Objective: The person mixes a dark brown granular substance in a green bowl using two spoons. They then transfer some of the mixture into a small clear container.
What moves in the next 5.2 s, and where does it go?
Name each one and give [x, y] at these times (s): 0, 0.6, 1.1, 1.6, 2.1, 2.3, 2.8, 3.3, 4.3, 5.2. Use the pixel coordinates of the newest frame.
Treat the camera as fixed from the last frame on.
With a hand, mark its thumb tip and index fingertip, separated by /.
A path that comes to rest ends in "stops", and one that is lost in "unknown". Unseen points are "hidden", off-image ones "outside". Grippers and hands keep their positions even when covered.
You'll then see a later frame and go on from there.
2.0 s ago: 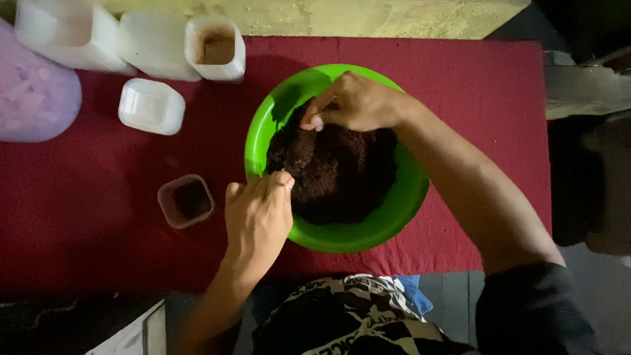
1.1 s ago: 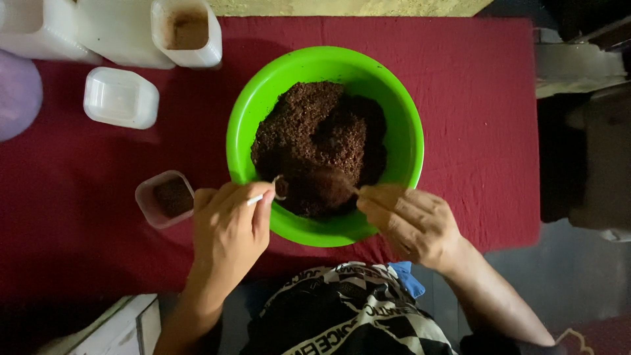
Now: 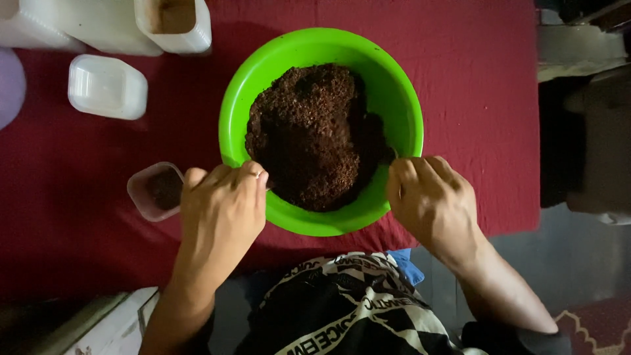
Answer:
small white plastic spoon: [258, 177] [257, 126] [288, 165] [252, 159] [250, 126] [243, 137] [255, 83] [257, 148] [254, 65] [293, 135]
metal spoon: [393, 157] [392, 116] [353, 176] [363, 183] [362, 142] [384, 152] [323, 148] [347, 196] [360, 100] [373, 95]
left hand: [268, 171]/[260, 176] [254, 112]/[259, 120] [290, 161]/[287, 169] [257, 155]/[249, 164] [260, 117]/[252, 124] [243, 129]/[238, 137] [264, 87]/[258, 85] [263, 146]/[257, 149] [254, 58]/[252, 68] [318, 101]/[318, 101]
right hand: [404, 171]/[402, 176] [377, 108]/[375, 122] [349, 181]/[344, 180] [365, 188]/[364, 189] [345, 145]/[342, 139] [382, 147]/[377, 154] [307, 148]/[293, 138] [359, 201]/[344, 194] [359, 103]/[353, 100] [376, 101]/[372, 104]

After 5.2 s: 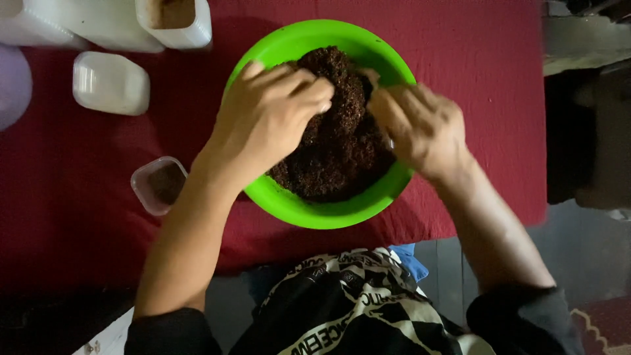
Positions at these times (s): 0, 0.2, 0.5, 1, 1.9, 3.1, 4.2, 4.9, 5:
small white plastic spoon: [296, 130] [303, 144] [314, 162] [312, 186] [266, 88] [306, 101] [339, 98] [260, 122] [264, 103]
metal spoon: [376, 89] [387, 123] [365, 161] [364, 171] [315, 139] [392, 135] [389, 88] [373, 68] [369, 84]
left hand: [321, 96]/[321, 95] [358, 119]/[368, 122] [298, 162]/[319, 159] [310, 183]/[306, 188] [266, 94]/[258, 92] [293, 95]/[300, 108] [339, 95]/[347, 89] [265, 115]/[267, 116] [265, 98]/[264, 106]
right hand: [379, 95]/[375, 98] [395, 118]/[397, 137] [369, 157]/[375, 167] [363, 169]/[367, 178] [301, 142]/[303, 155] [407, 127]/[392, 135] [394, 104]/[381, 83] [388, 73]/[380, 86] [364, 59]/[357, 52]

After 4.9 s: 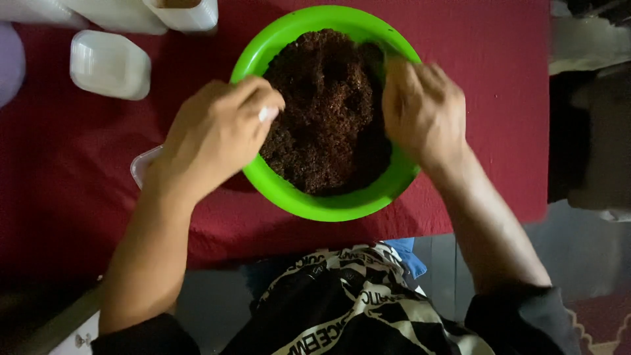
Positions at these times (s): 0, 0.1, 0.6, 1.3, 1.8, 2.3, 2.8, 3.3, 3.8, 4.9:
small white plastic spoon: [264, 114] [269, 94] [263, 168] [252, 124] [262, 141] [275, 135] [280, 150] [249, 132] [258, 144] [262, 166]
metal spoon: [383, 61] [377, 77] [350, 157] [382, 108] [341, 149] [342, 123] [353, 148] [330, 81] [347, 174] [352, 141]
left hand: [269, 107]/[271, 108] [269, 88]/[269, 97] [267, 165]/[277, 157] [253, 120]/[256, 116] [272, 143]/[270, 143] [280, 133]/[280, 139] [287, 149]/[287, 148] [256, 130]/[252, 127] [267, 142]/[265, 150] [270, 163]/[269, 161]
right hand: [398, 67]/[388, 80] [372, 51]/[365, 44] [372, 183]/[362, 172] [395, 127]/[395, 125] [352, 168]/[348, 165] [351, 149]/[355, 154] [370, 161]/[370, 169] [321, 76]/[311, 74] [361, 181]/[358, 183] [373, 155]/[360, 152]

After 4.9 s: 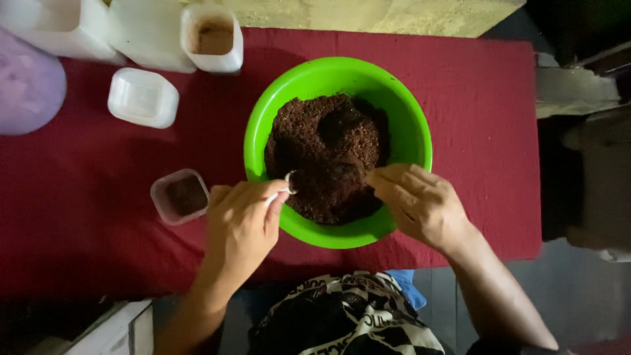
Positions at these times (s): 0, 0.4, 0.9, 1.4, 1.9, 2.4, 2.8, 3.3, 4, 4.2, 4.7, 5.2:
small white plastic spoon: [281, 191] [289, 178] [281, 171] [277, 139] [296, 149] [312, 191] [290, 155] [283, 164] [280, 178] [266, 173] [291, 153] [286, 130]
metal spoon: [363, 173] [369, 143] [350, 216] [400, 145] [367, 157] [376, 204] [414, 154] [354, 183] [336, 121] [352, 153] [351, 179] [388, 122]
left hand: [289, 189]/[287, 187] [293, 172]/[291, 176] [290, 169]/[284, 170] [284, 136]/[278, 137] [307, 153]/[299, 154] [315, 193]/[315, 190] [296, 153]/[289, 154] [286, 162]/[285, 160] [277, 180]/[282, 181] [267, 173]/[269, 169] [296, 149]/[290, 157] [293, 127]/[284, 128]
right hand: [381, 186]/[370, 183] [372, 151]/[377, 158] [370, 244]/[357, 238] [419, 166]/[409, 168] [391, 177]/[390, 174] [400, 210]/[390, 211] [438, 172]/[429, 174] [372, 205]/[364, 206] [336, 121]/[332, 119] [376, 168]/[368, 167] [368, 189]/[354, 182] [393, 124]/[390, 127]

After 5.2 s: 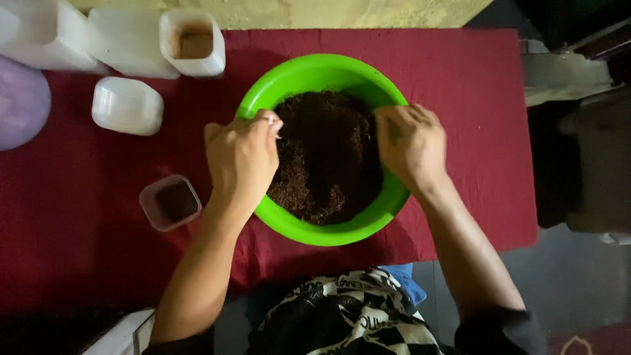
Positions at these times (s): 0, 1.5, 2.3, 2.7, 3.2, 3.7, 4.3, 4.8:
small white plastic spoon: [273, 125] [288, 156] [275, 112] [281, 127] [307, 181] [265, 159] [254, 153] [261, 165]
metal spoon: [375, 112] [372, 152] [364, 200] [337, 163] [344, 104] [345, 194] [388, 119] [352, 168]
left hand: [280, 122]/[271, 123] [294, 150]/[292, 157] [269, 112]/[280, 112] [275, 126]/[281, 139] [295, 173]/[304, 186] [266, 155]/[267, 155] [254, 150]/[253, 148] [266, 165]/[262, 159]
right hand: [379, 114]/[377, 117] [377, 152]/[375, 157] [387, 216]/[366, 211] [354, 172]/[342, 169] [350, 109]/[344, 106] [361, 203]/[349, 197] [400, 131]/[393, 132] [373, 185]/[372, 191]

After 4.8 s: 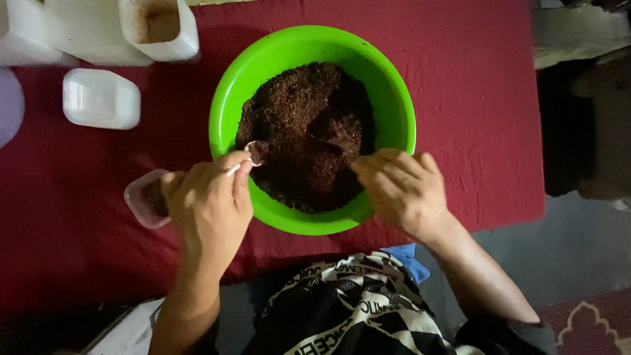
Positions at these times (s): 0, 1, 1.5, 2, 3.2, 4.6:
small white plastic spoon: [246, 160] [230, 160] [231, 187] [224, 184] [242, 111] [248, 101]
metal spoon: [344, 158] [334, 156] [281, 56] [300, 131] [316, 128] [357, 98]
left hand: [251, 159]/[247, 154] [232, 161]/[235, 158] [233, 189]/[232, 191] [225, 186]/[226, 189] [233, 108]/[241, 121] [249, 96]/[251, 108]
right hand: [367, 176]/[367, 181] [350, 166]/[342, 162] [301, 49]/[299, 40] [324, 129]/[314, 120] [334, 145]/[323, 139] [367, 99]/[364, 101]

